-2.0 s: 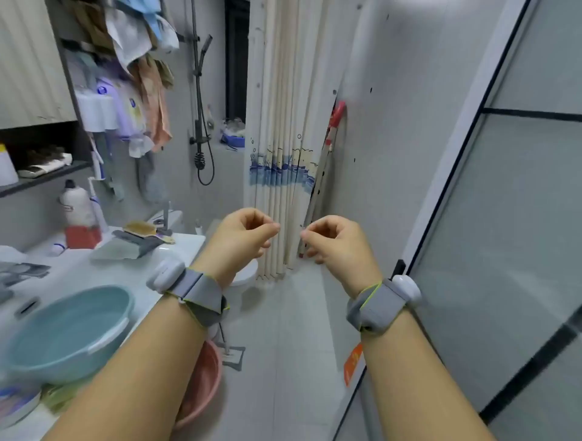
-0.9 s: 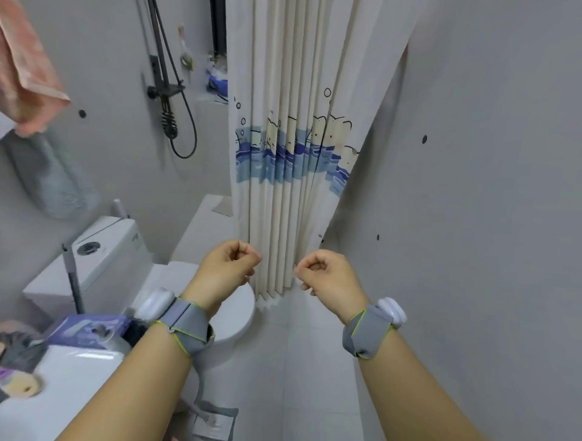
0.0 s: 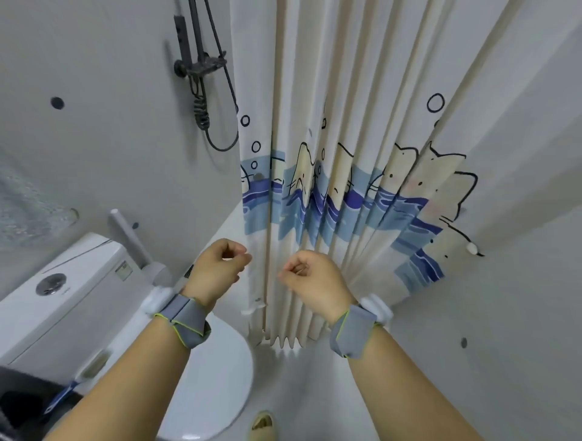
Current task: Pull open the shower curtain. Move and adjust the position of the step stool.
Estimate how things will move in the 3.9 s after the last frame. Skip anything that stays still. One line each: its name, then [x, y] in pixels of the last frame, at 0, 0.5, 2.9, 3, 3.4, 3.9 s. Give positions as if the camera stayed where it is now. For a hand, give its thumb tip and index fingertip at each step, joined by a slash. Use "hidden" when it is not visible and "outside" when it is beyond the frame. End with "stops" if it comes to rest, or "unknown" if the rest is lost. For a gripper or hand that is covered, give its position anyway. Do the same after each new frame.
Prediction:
cream shower curtain with cat print: [350, 159] [352, 138] [519, 181] [487, 175] [390, 159] [375, 171]
left hand: [246, 253]/[245, 253] [270, 190]/[249, 166] [435, 154]/[490, 162] [420, 152]/[450, 164] [391, 147]/[395, 148] [413, 120]/[417, 118]
right hand: [282, 274]/[281, 274] [283, 205]/[284, 197] unknown

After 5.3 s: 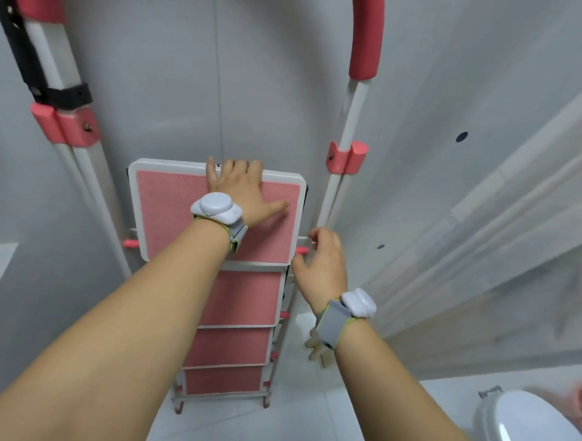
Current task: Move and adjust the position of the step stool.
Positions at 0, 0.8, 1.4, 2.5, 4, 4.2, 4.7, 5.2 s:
pink and white folding step stool: [227, 259] [218, 303] [222, 300] [229, 308] [208, 432] [208, 432] outside [196, 423]
left hand: [288, 201]/[258, 176] [302, 259]/[260, 217] [187, 304]/[175, 275] [183, 301]/[215, 302] outside outside outside [208, 386]/[178, 411]
right hand: [299, 255]/[306, 237] [324, 332]/[317, 312] [209, 266]/[218, 220] [203, 258]/[219, 228] outside outside outside/[249, 423] outside

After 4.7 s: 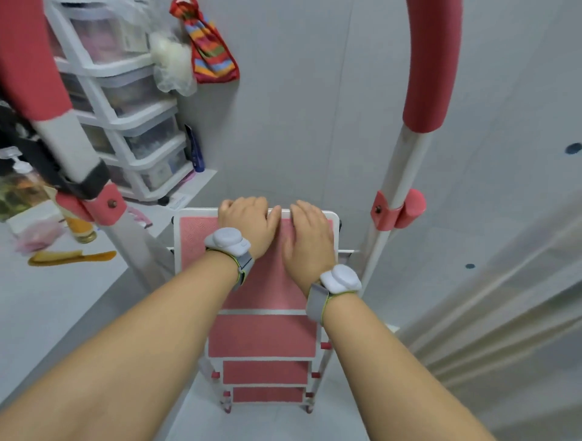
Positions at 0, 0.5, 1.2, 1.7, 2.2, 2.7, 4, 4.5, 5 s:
pink and white folding step stool: [264, 296] [266, 288] [267, 293] [287, 305] [294, 297] [297, 291] [307, 320] [325, 330] [351, 345]
left hand: [276, 205]/[263, 219] [281, 197]/[265, 209] [299, 209]/[275, 213] [319, 223]/[294, 230] [332, 220]/[309, 225] [323, 212]/[312, 222] [330, 245]/[321, 251] [356, 259]/[344, 267] [384, 287]/[384, 269]
right hand: [294, 236]/[291, 214] [305, 294]/[312, 301] [296, 271]/[291, 282] [317, 288]/[309, 297] [309, 281]/[307, 282] [327, 225]/[333, 228] [341, 251]/[340, 268] [364, 266]/[363, 284] [401, 286]/[396, 300]

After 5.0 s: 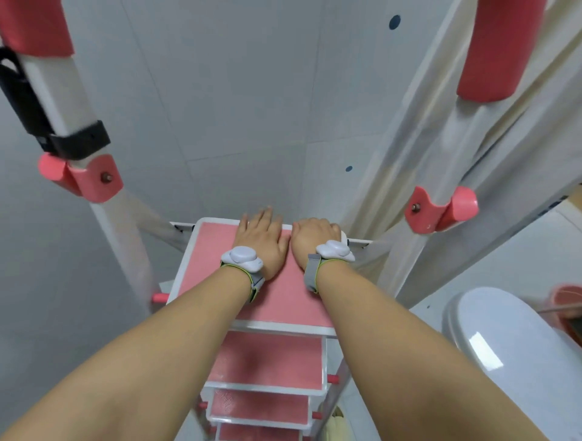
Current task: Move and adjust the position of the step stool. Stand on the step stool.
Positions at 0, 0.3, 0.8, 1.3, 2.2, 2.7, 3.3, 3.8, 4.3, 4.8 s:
pink and white folding step stool: [276, 309] [265, 315] [262, 317] [270, 308] [266, 286] [261, 217] [301, 212] [353, 207] [346, 200] outside
left hand: [284, 231]/[278, 211] [280, 252]/[274, 223] [280, 349]/[277, 263] [269, 326]/[280, 257] [239, 222]/[235, 218] outside outside outside outside outside
right hand: [300, 222]/[300, 237] [293, 237]/[304, 218] [288, 266]/[296, 240] [287, 200]/[280, 186] [235, 168]/[212, 120] outside outside outside outside outside

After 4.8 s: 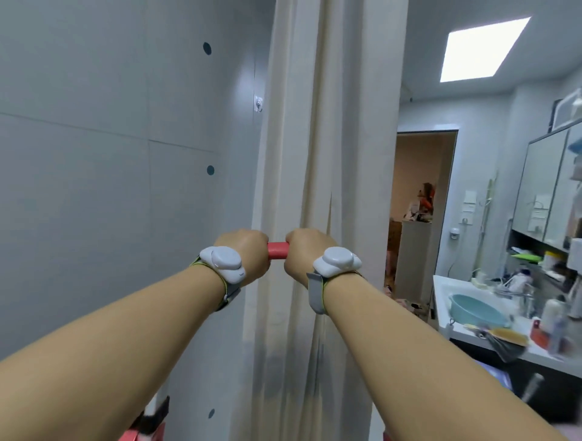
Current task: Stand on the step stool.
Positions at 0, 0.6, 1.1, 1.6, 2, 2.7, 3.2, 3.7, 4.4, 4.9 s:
pink and white folding step stool: [277, 250] [307, 434] [312, 424] [312, 437] [301, 420] [288, 427] [265, 427] [268, 422] [274, 413] [262, 438]
left hand: [261, 252]/[259, 257] [314, 247]/[314, 249] [309, 246]/[310, 249] [319, 245]/[318, 248] [312, 241]/[310, 243] [300, 241]/[296, 243] [283, 241]/[281, 242] stops
right hand: [301, 258]/[291, 256] [346, 248]/[339, 247] [347, 245]/[338, 245] [354, 246]/[345, 246] [342, 241]/[333, 241] [326, 243]/[319, 239] [307, 240]/[300, 238] [305, 240]/[299, 240] [310, 242]/[303, 240] [310, 244]/[306, 241]

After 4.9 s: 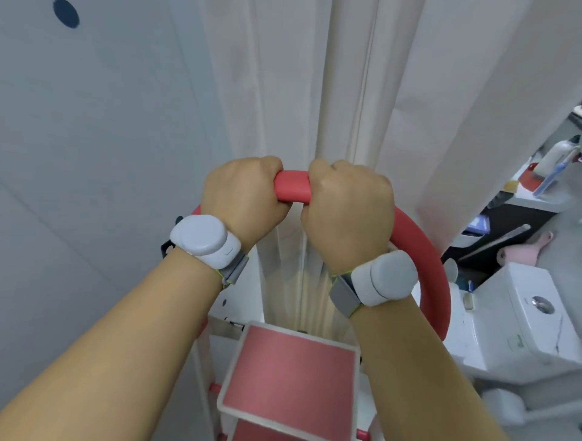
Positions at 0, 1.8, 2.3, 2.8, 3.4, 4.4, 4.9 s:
left hand: [277, 191]/[271, 191] [277, 200]/[268, 188] [272, 199]/[276, 193] [267, 218]/[266, 208] [271, 216]/[278, 214] [267, 222]/[266, 210] unknown
right hand: [331, 193]/[328, 196] [313, 216]/[313, 192] [281, 193]/[288, 190] [282, 209]/[283, 209] [287, 209]/[290, 193] [302, 207]/[298, 185] unknown

